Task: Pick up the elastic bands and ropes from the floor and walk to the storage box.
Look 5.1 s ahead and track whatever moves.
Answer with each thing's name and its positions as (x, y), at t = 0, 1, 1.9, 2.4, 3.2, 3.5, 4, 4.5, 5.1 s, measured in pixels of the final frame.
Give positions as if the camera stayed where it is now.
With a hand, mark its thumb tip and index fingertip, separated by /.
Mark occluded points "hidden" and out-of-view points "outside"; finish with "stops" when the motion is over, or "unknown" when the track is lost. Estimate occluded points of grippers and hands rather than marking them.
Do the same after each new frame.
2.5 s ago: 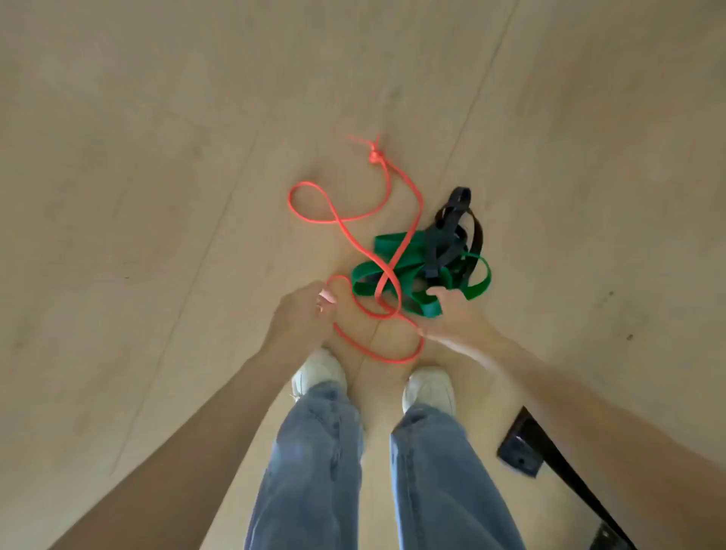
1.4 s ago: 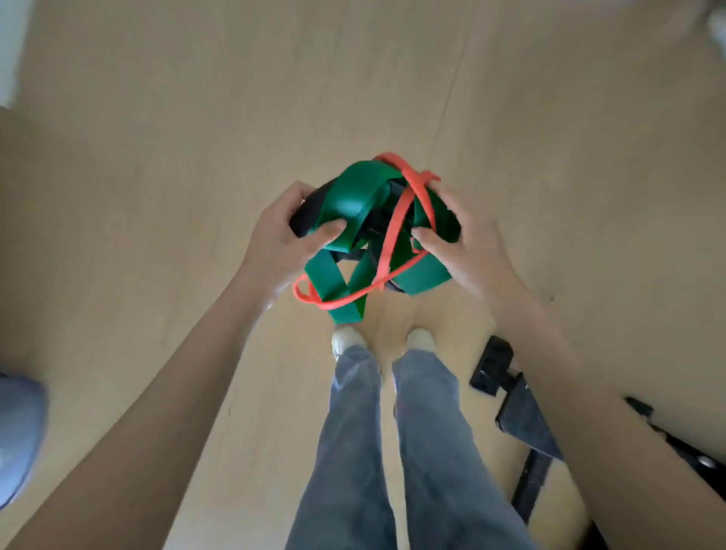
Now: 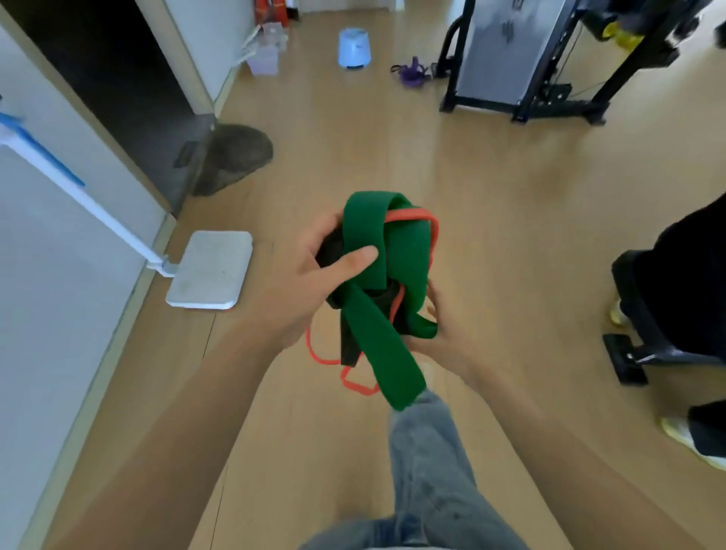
green elastic band: (386, 272) outside outside (381, 1) (379, 38) outside outside outside outside
wide black elastic band: (357, 301) outside outside (380, 2) (382, 37) outside outside outside outside
orange elastic rope: (391, 301) outside outside outside (380, 32) outside outside outside outside
purple band bundled with thin black band: (412, 74) (412, 74) (412, 74) (412, 74) (406, 61) outside outside outside (295, 18)
left hand: (372, 249)/(378, 217) outside outside (376, 2)/outside (375, 38)/(373, 35) outside outside outside outside
right hand: (392, 341)/(413, 278) outside outside (396, 13)/(400, 19) (399, 51)/(403, 55) outside outside outside outside

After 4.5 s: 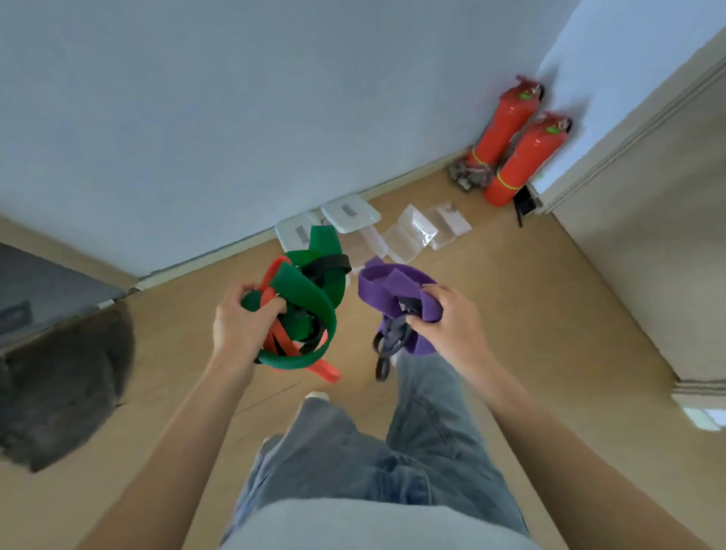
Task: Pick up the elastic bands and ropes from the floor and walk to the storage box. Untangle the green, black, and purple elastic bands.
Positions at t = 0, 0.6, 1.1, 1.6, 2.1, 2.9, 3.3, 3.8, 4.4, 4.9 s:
green elastic band: (301, 297) (376, 299) (370, 315) (380, 314) (387, 327) (412, 302) (390, 320) (398, 306) (391, 313) (391, 308)
wide black elastic band: (315, 284) (381, 297) (366, 322) (371, 326) (379, 332) (402, 301) (388, 310) (394, 281) (391, 309) (380, 307)
orange elastic rope: (284, 329) (373, 340) (377, 332) (393, 336) (418, 341) stops
purple band bundled with thin black band: (397, 301) (414, 284) (427, 309) stops
left hand: (282, 300)/(266, 285) (365, 302)/(356, 298) (367, 314)/(360, 306) (371, 305)/(366, 298) (385, 297)/(390, 290) (400, 314)/(392, 286) (392, 290)/(394, 289) (370, 294)/(360, 288) (394, 291)/(392, 287) (384, 304)/(379, 296)
right hand: (406, 315)/(409, 297) (426, 284)/(426, 275) (373, 301)/(374, 310) (384, 292)/(388, 294) (397, 300)/(384, 283) (398, 270)/(398, 272) (405, 290)/(392, 267) (397, 258)/(399, 265) (396, 276)/(393, 270) (385, 288)/(387, 284)

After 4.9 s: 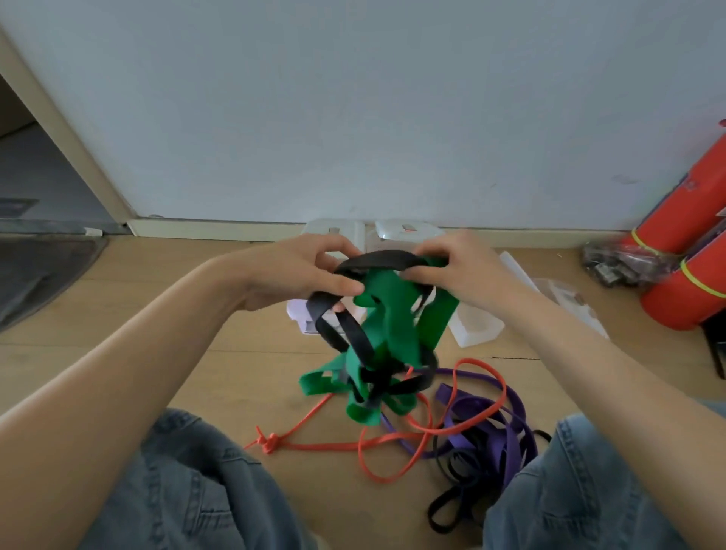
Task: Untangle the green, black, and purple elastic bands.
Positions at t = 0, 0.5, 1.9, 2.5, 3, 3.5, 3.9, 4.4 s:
green elastic band: (386, 329) (406, 360) (381, 357) (378, 374) (393, 372) (378, 319) (360, 320) (428, 323)
wide black elastic band: (361, 312) (373, 309) (366, 300) (373, 301) (376, 322) (403, 320) (387, 315) (417, 306)
left hand: (366, 295)/(367, 276) (347, 289)/(365, 277) (357, 187)/(378, 213) (369, 292)/(381, 288) (389, 250)/(399, 254) (371, 275)/(375, 275) (371, 242)/(368, 251) (392, 309)/(396, 290)
right hand: (393, 272)/(403, 275) (447, 290)/(450, 282) (372, 281)/(371, 256) (468, 305)/(484, 300) (394, 311)/(384, 296) (411, 290)/(400, 258) (383, 316)/(386, 266) (444, 236)/(435, 228)

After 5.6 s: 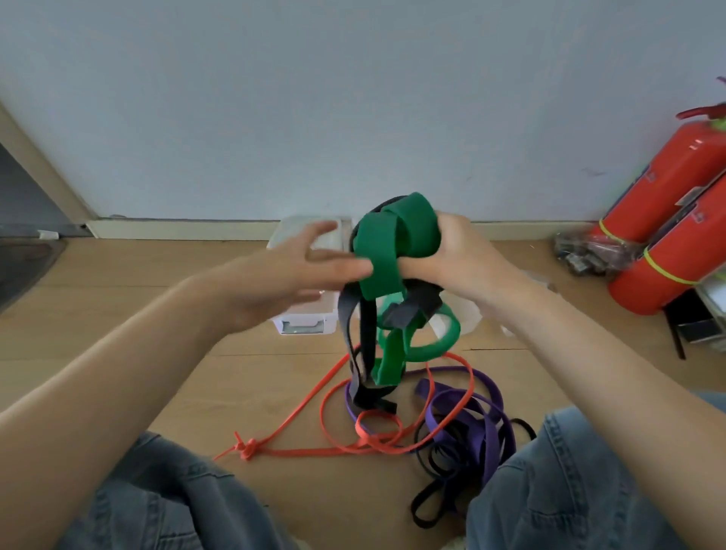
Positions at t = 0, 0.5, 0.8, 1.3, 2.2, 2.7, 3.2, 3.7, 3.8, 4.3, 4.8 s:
green elastic band: (399, 272) (329, 330) (309, 330) (370, 405) (343, 417) (343, 417) (343, 417) (314, 408) (304, 421) (311, 410) (338, 412)
wide black elastic band: (374, 323) (345, 318) (358, 330) (374, 277) (395, 276) (377, 301) (375, 300) (350, 339) (349, 335) (348, 301) (408, 271)
left hand: (372, 264)/(352, 229) (366, 243)/(352, 256) (374, 262)/(359, 259) (384, 318)/(391, 263) (367, 318)/(373, 312) (373, 306)/(357, 319) (354, 319)/(356, 314) (370, 311)/(359, 306) (363, 291)/(358, 288) (356, 258)/(346, 267) (343, 351)/(329, 343)
right hand: (384, 268)/(392, 250) (387, 262)/(393, 239) (352, 284)/(349, 276) (408, 237)/(391, 237) (382, 231)/(384, 235) (434, 344)/(408, 273) (369, 290)/(364, 290) (370, 340)/(352, 281) (357, 322)/(364, 314) (393, 330)/(381, 277) (402, 221)/(412, 224)

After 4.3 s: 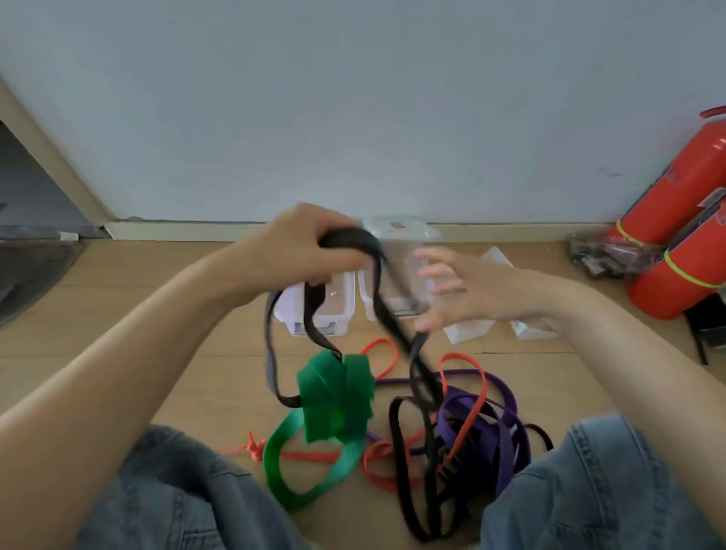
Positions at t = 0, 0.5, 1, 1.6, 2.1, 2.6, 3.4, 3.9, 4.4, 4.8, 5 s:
green elastic band: (329, 414) (354, 417) (353, 425) (357, 393) (353, 357) (353, 323) (363, 336) (381, 307) (376, 290) (356, 335) (368, 338)
wide black elastic band: (369, 306) (426, 276) (382, 310) (396, 303) (430, 296) (439, 285) (372, 418) stops
left hand: (373, 262)/(363, 270) (357, 354)/(343, 346) (376, 314)/(372, 305) (376, 339)/(392, 297) (353, 317)/(358, 279) (337, 289)/(344, 253) (391, 241)/(386, 230) (321, 330)/(319, 309) (312, 263)/(320, 258) (350, 257)/(368, 239) (357, 273)/(367, 267)
right hand: (410, 334)/(396, 281) (421, 225)/(430, 228) (385, 300)/(390, 298) (393, 283)/(394, 291) (449, 220)/(450, 263) (443, 235)/(457, 252) (373, 306)/(372, 267) (447, 238)/(440, 223) (461, 240)/(451, 249) (388, 318)/(380, 259) (380, 271)/(373, 267)

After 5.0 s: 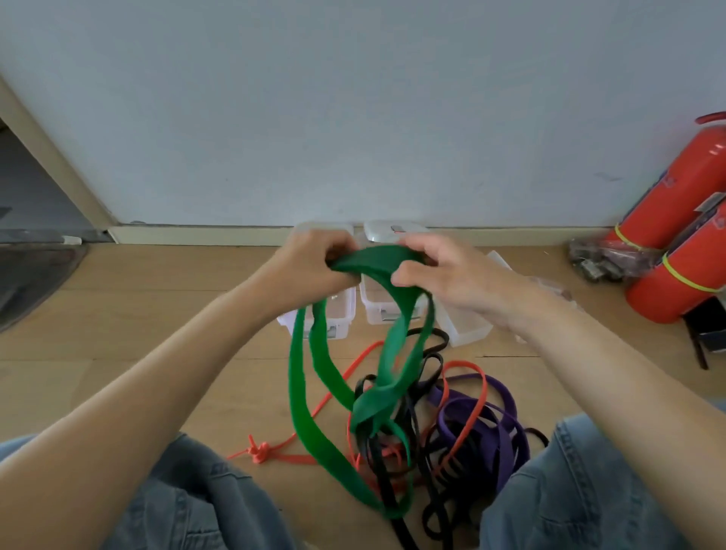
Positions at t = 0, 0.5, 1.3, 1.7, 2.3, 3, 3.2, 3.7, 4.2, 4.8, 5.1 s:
green elastic band: (369, 340) (378, 327) (405, 316) (369, 350) (364, 280) (407, 304) (419, 305) (393, 330) (433, 308) (403, 440) (403, 440)
wide black elastic band: (403, 437) (403, 437) (403, 437) (403, 437) (403, 437) (403, 437) (403, 437) (403, 437) (367, 354) (343, 295) (368, 297)
left hand: (357, 276)/(367, 271) (371, 266)/(380, 241) (355, 357)/(362, 341) (370, 277)/(371, 266) (331, 214)/(324, 182) (354, 273)/(368, 255) (389, 332)/(398, 312) (389, 294)/(391, 260) (354, 280)/(358, 280) (366, 213)/(362, 235) (380, 213)/(384, 223)
right hand: (380, 275)/(373, 271) (408, 331)/(378, 263) (398, 245)/(402, 232) (374, 322)/(370, 284) (435, 273)/(430, 256) (419, 255)/(420, 248) (433, 229)/(430, 226) (383, 279)/(377, 262) (441, 240)/(446, 228) (350, 309)/(342, 294) (341, 297)/(343, 295)

